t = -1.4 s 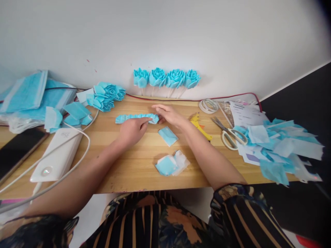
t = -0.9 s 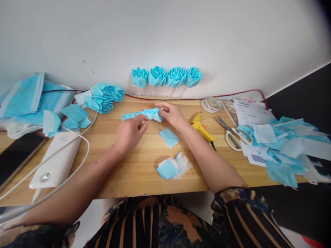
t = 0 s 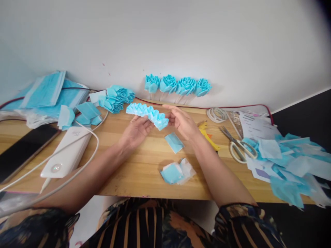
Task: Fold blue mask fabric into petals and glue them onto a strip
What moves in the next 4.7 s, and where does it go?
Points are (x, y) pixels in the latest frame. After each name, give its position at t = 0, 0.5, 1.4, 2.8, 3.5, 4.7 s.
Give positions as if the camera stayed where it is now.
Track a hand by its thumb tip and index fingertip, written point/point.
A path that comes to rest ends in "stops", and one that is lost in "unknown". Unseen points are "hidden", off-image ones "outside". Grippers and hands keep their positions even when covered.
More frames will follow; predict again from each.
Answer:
blue fabric strip with folded petals: (148, 113) (148, 112) (148, 117) (156, 123) (166, 118) (157, 113)
left hand: (148, 116)/(146, 113) (152, 117)/(147, 114) (161, 128)/(159, 115) (166, 139)/(166, 134) (148, 110)/(157, 116) (161, 136)/(152, 147)
right hand: (170, 109)/(162, 106) (159, 128)/(163, 107) (163, 128)/(160, 112) (165, 124)/(162, 125) (172, 119)/(172, 122) (157, 105)/(158, 108)

